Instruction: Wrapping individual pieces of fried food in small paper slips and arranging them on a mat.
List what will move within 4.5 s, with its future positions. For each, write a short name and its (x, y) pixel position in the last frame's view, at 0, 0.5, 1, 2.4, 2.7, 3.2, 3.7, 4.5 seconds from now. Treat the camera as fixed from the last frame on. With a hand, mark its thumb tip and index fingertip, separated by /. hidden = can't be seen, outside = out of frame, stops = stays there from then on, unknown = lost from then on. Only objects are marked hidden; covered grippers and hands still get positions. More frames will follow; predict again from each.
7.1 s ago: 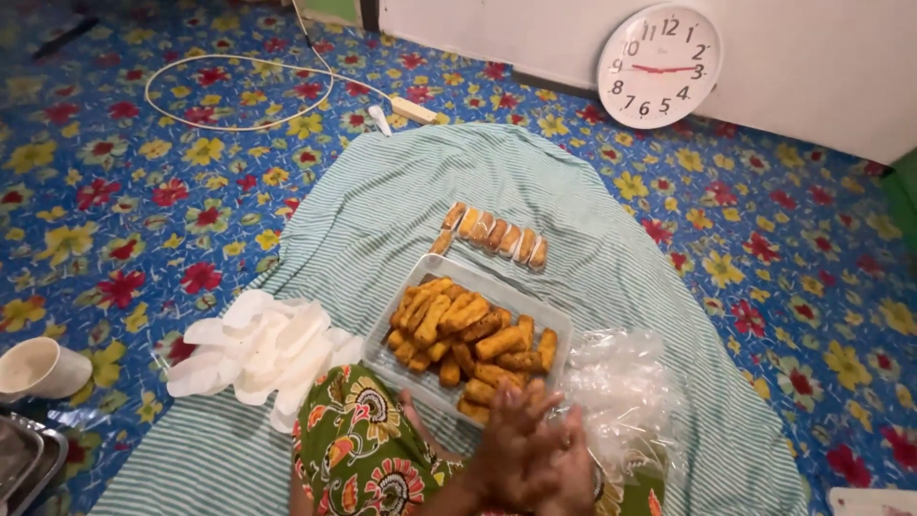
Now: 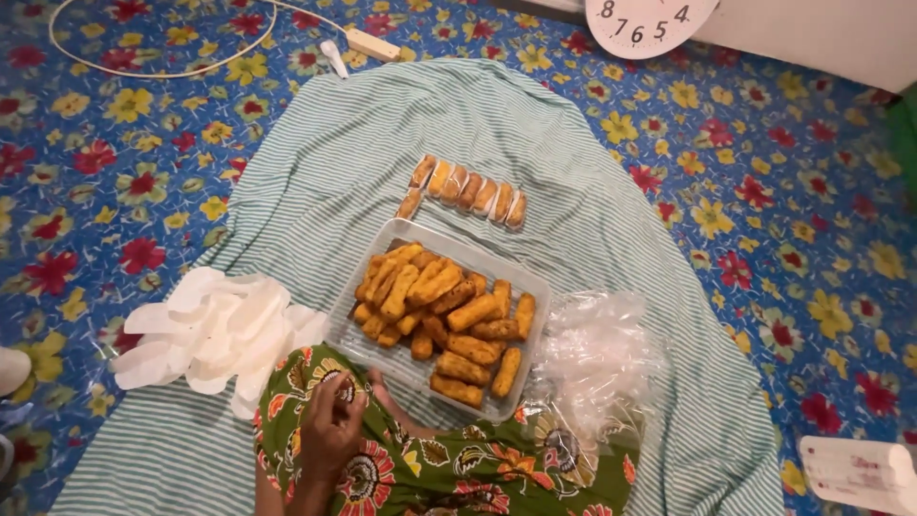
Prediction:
white paper slip: hidden hidden hidden hidden hidden hidden (242, 291) (346, 313)
left hand: (358, 399)/(348, 373) (348, 388)/(333, 371) (347, 380)/(340, 363) (336, 369)/(329, 355) (267, 341)/(260, 331) (241, 318)/(221, 304) (230, 312)/(230, 313) (337, 343)/(332, 335)

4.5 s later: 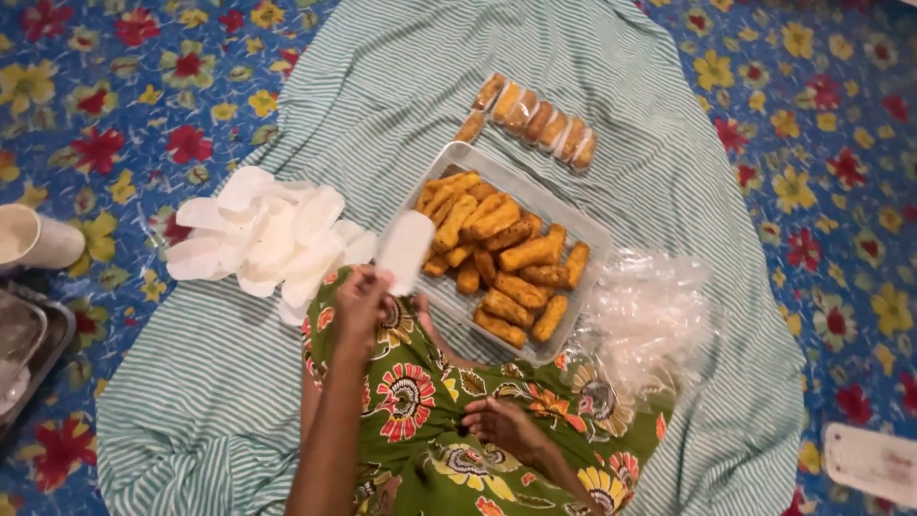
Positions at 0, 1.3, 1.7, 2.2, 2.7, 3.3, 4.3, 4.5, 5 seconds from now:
white paper slip: (404, 252) (538, 364) (545, 297) (543, 288) (539, 288) (531, 294) stops
golden fried food stick: (496, 221) (496, 221) (496, 221) (496, 221) (496, 221) (496, 221) (496, 221) (496, 221) (498, 243)
left hand: (388, 281)/(382, 271) (495, 357)/(492, 352) (508, 292)/(507, 290) (512, 286)/(508, 283) (507, 285)/(501, 281) (466, 289)/(462, 291) (474, 262)/(471, 256) (480, 255)/(472, 244) (491, 255)/(474, 241)
right hand: (487, 402)/(467, 409) (581, 384)/(566, 370) (567, 388)/(549, 377) (566, 382)/(550, 373) (567, 382)/(551, 374) (573, 385)/(557, 374) (562, 260)/(558, 252) (545, 229)/(543, 224) (521, 222)/(520, 215)

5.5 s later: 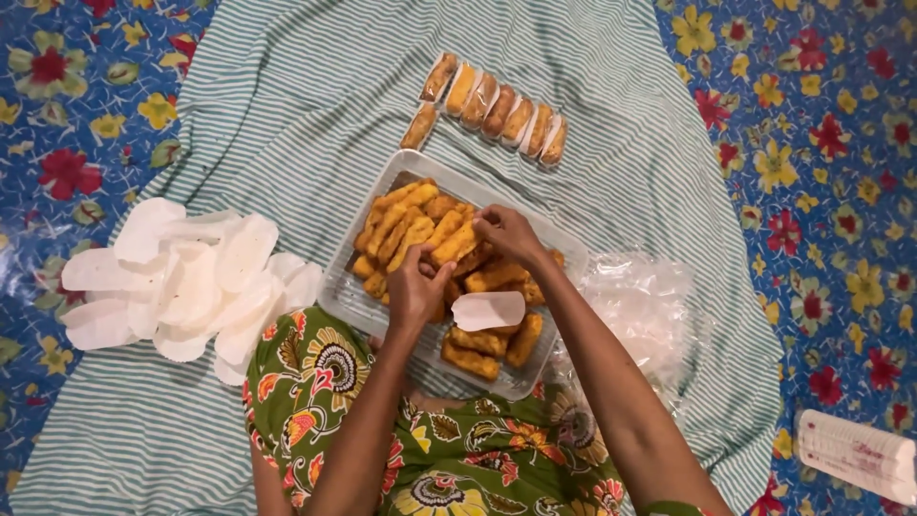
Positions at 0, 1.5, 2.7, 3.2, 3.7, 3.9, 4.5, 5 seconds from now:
white paper slip: (489, 311) (489, 311) (496, 309) (488, 310) (489, 308) (488, 299) (484, 273) (481, 252)
golden fried food stick: (456, 244) (498, 291) (490, 302) (485, 302) (486, 301) (490, 300) (482, 274) (474, 252)
left hand: (454, 269)/(434, 252) (474, 316)/(476, 292) (467, 318)/(473, 298) (466, 317)/(474, 304) (479, 315)/(478, 293) (489, 323)/(485, 300) (493, 316)/(490, 293) (476, 276)/(462, 264)
right hand: (473, 225)/(474, 220) (531, 293)/(530, 286) (514, 307)/(514, 283) (500, 326)/(496, 292) (499, 324)/(500, 297) (503, 321)/(500, 294) (511, 317)/(510, 295) (544, 340)/(547, 313)

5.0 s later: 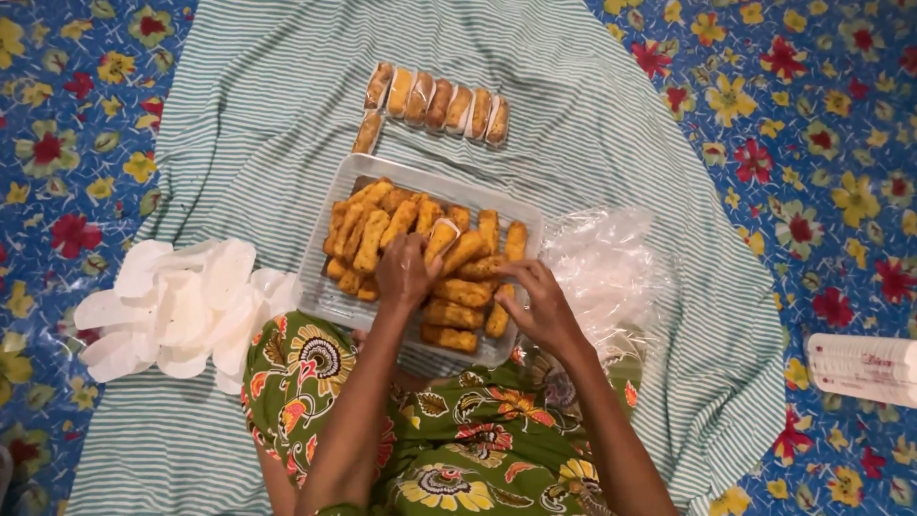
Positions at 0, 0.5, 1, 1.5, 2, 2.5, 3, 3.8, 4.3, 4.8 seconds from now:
left hand: (438, 259)/(422, 250) (441, 259)/(427, 248) (437, 261)/(424, 264) (519, 366)/(520, 314) (410, 350)/(463, 305) (477, 329)/(467, 288) (526, 332)/(527, 326) (548, 318)/(546, 309) (543, 326)/(545, 317) (529, 347)/(534, 339)
right hand: (499, 299)/(495, 273) (516, 327)/(512, 303) (492, 327)/(489, 315) (513, 298)/(474, 280) (469, 328)/(472, 280) (556, 333)/(472, 317) (640, 316)/(647, 295) (593, 274)/(607, 246) (607, 273)/(608, 270) (618, 249)/(610, 238)

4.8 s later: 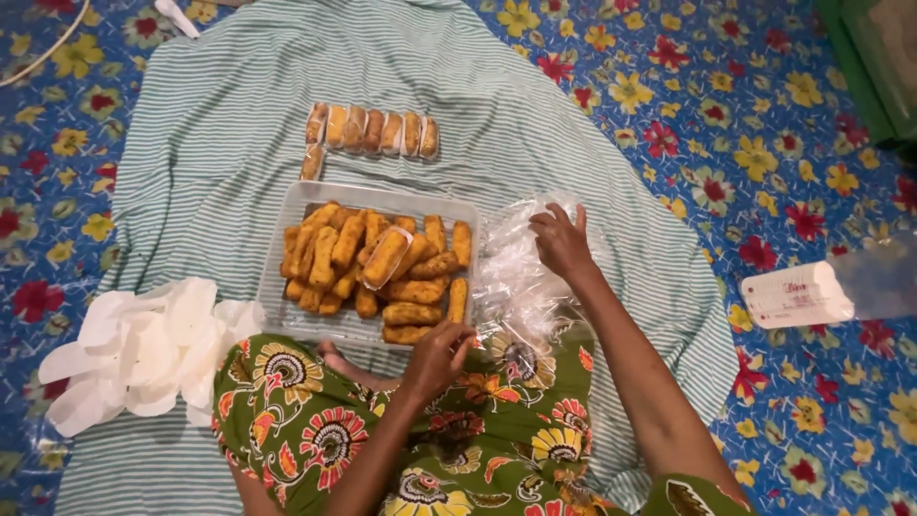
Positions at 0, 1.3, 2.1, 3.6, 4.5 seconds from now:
small clear plastic bag: (533, 251) (493, 317) (463, 363) (486, 382) (449, 393)
left hand: (469, 340)/(473, 332) (444, 303)/(440, 298) (426, 331)/(414, 342) (460, 345)/(456, 334) (418, 360)/(412, 345)
right hand: (541, 240)/(532, 232) (509, 316)/(513, 295) (434, 323)/(423, 294) (475, 338)/(484, 340) (421, 351)/(424, 345)

